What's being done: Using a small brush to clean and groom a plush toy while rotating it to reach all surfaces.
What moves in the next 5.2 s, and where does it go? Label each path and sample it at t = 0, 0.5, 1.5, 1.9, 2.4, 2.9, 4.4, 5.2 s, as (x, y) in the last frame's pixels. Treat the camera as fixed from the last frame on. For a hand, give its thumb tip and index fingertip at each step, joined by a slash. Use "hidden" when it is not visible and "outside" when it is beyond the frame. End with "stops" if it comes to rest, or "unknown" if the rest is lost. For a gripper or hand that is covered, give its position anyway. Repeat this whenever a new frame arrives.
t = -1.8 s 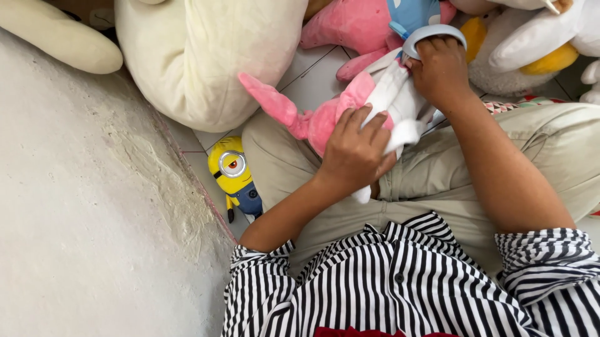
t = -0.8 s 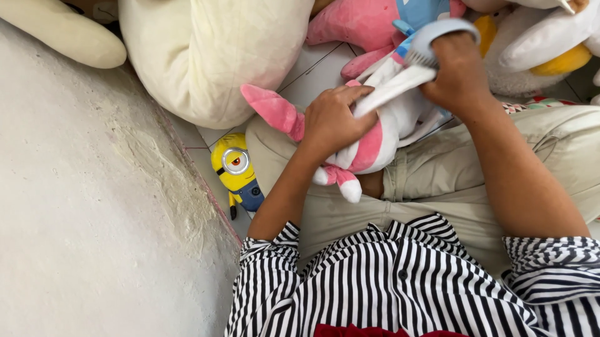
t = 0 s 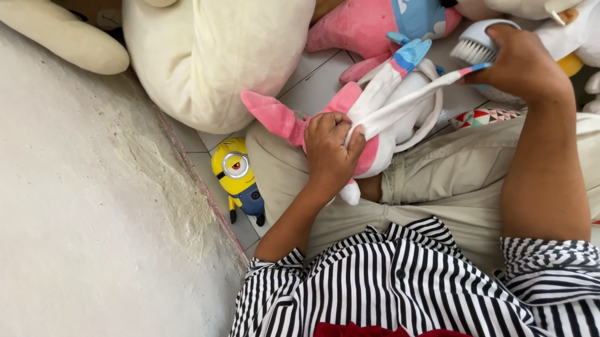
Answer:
light blue scrub brush: (483, 41) (497, 30) (395, 77) (371, 103) (389, 73) (389, 82) (442, 38) (448, 40)
left hand: (361, 130)/(354, 126) (354, 131)/(352, 131) (346, 128)/(342, 147) (351, 130)/(345, 145) (352, 134)/(352, 136) (354, 135)/(354, 137) (366, 142)/(348, 139) (270, 139)/(220, 124)
right hand: (467, 82)/(487, 48) (478, 55)/(493, 36) (375, 95)/(387, 88) (357, 127)/(365, 116) (375, 101)/(375, 84) (384, 111)/(385, 96) (438, 46)/(441, 45) (428, 45)/(444, 41)

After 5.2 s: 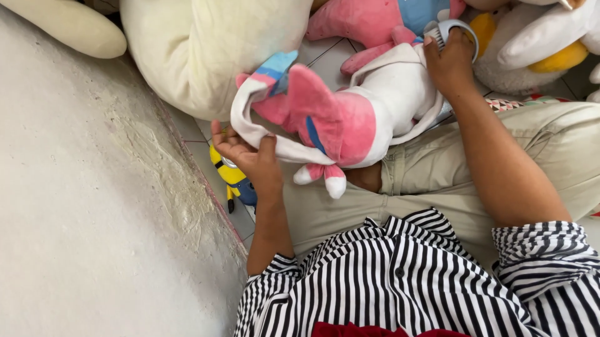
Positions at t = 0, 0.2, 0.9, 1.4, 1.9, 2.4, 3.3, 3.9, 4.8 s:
pink and white Sylveon plush toy: (367, 117) (368, 117) (371, 115) (361, 104) (363, 96) (369, 96) (373, 95) (370, 95) (376, 98)
light blue scrub brush: (448, 36) (448, 33) (446, 37) (475, 12) (400, 58) (406, 47) (444, 39) (431, 51) (444, 45)
left hand: (268, 137)/(217, 121) (280, 154)/(253, 116) (368, 157)/(304, 118) (320, 127)/(302, 109) (307, 116)/(298, 90) (305, 116)/(288, 97) (305, 115)/(286, 99) (304, 113)/(285, 99) (331, 151)/(310, 132)
right hand: (428, 41)/(444, 37) (429, 40)/(445, 35) (413, 53)/(447, 36) (461, 15)/(471, 8) (387, 89)/(391, 74) (402, 72)/(398, 48) (430, 65)/(432, 37) (418, 78)/(420, 50) (439, 63)/(439, 48)

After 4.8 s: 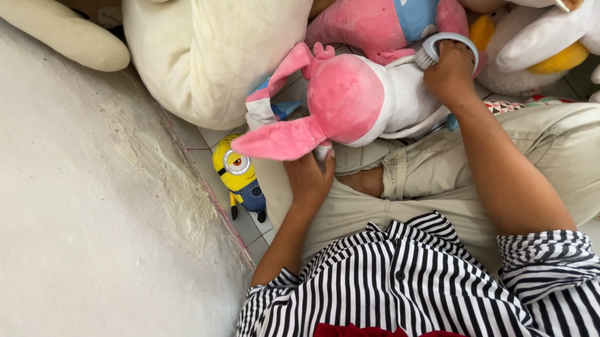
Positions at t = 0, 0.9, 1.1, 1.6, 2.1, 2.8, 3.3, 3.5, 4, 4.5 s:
pink and white Sylveon plush toy: (375, 99) (377, 85) (374, 91) (375, 93) (386, 86) (384, 94) (392, 104) (384, 103) (381, 99) (381, 98)
light blue scrub brush: (442, 47) (372, 108) (432, 45) (446, 40) (496, 10) (499, 8) (450, 32) (462, 27) (465, 29) (474, 29)
left hand: (332, 153)/(311, 134) (335, 104)/(328, 77) (343, 119)/(327, 81) (346, 119)/(329, 83) (381, 137)/(383, 95) (415, 80)/(423, 55) (380, 72)/(389, 59) (371, 74)/(367, 63) (365, 66)/(364, 64) (365, 64)/(363, 63)
right hand: (438, 65)/(438, 49) (354, 113)/(347, 100) (422, 60)/(414, 33) (440, 57)/(437, 48) (493, 40)/outside (494, 29)/outside (447, 58)/(433, 21) (453, 51)/(450, 19) (451, 47)/(452, 39) (465, 48)/(465, 37)

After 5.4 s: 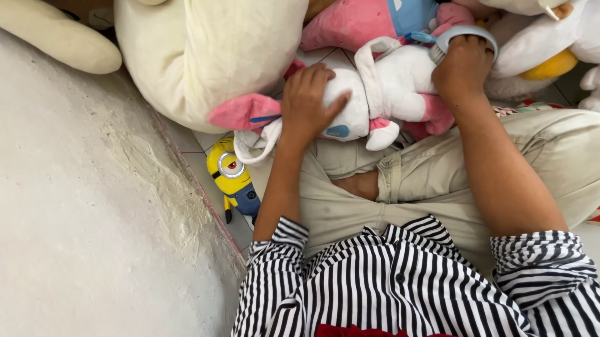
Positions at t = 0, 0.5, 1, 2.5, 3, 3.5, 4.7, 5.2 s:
light blue scrub brush: (459, 41) (432, 46) (390, 69) (470, 24) (463, 35) (457, 34) (418, 73) (446, 55)
left hand: (348, 92)/(330, 75) (335, 103)/(332, 67) (338, 97)/(333, 66) (374, 103)/(372, 99) (421, 106)/(430, 79) (392, 95)/(378, 59) (365, 90)/(362, 65) (365, 85)/(358, 67)
right hand: (452, 59)/(454, 45) (420, 67)/(422, 28) (375, 75)/(368, 54) (465, 50)/(469, 23) (457, 68)/(461, 37) (453, 64)/(451, 35) (401, 77)/(400, 52) (428, 62)/(429, 32)

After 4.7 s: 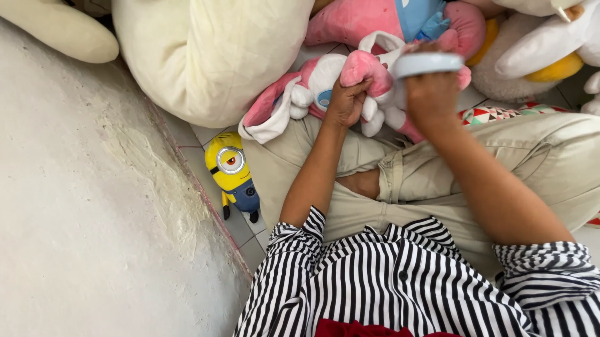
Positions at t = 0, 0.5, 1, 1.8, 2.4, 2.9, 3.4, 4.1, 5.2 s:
pink and white Sylveon plush toy: (375, 88) (377, 88) (381, 86) (378, 82) (388, 81) (382, 73) (377, 74) (380, 72) (379, 96)
light blue scrub brush: (425, 67) (454, 49) (464, 27) (462, 28) (499, 10) (542, 2) (485, 47) (466, 45) (475, 39)
left hand: (369, 84)/(367, 59) (368, 79)/(362, 61) (386, 86)/(373, 60) (381, 124)/(386, 71) (372, 74)/(373, 63) (361, 42)/(345, 34) (362, 48)/(348, 39) (367, 58)/(348, 41) (330, 104)/(326, 96)
right hand: (407, 71)/(408, 45) (435, 56)/(438, 25) (441, 44)/(453, 32) (441, 45)/(455, 31) (469, 26)/(492, 10) (514, 27)/(534, 5) (472, 66)/(484, 56) (464, 64)/(460, 50) (452, 61)/(451, 41)

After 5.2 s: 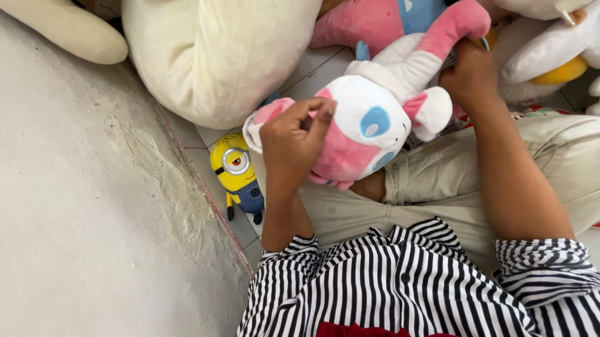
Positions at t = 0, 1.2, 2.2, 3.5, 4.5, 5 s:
pink and white Sylveon plush toy: (380, 101) (366, 97) (369, 98) (369, 102) (370, 99) (373, 97)
light blue scrub brush: (473, 45) (394, 82) (445, 39) (422, 51) (439, 37) (485, 23)
left hand: (331, 110)/(327, 103) (292, 77)/(290, 76) (400, 88)/(395, 70) (366, 77)/(371, 64) (370, 68)/(361, 55) (429, 134)/(441, 94)
right hand: (451, 66)/(450, 47) (382, 97)/(376, 80) (434, 63)/(441, 30) (418, 74)/(412, 54) (439, 64)/(436, 33) (473, 38)/(491, 6)

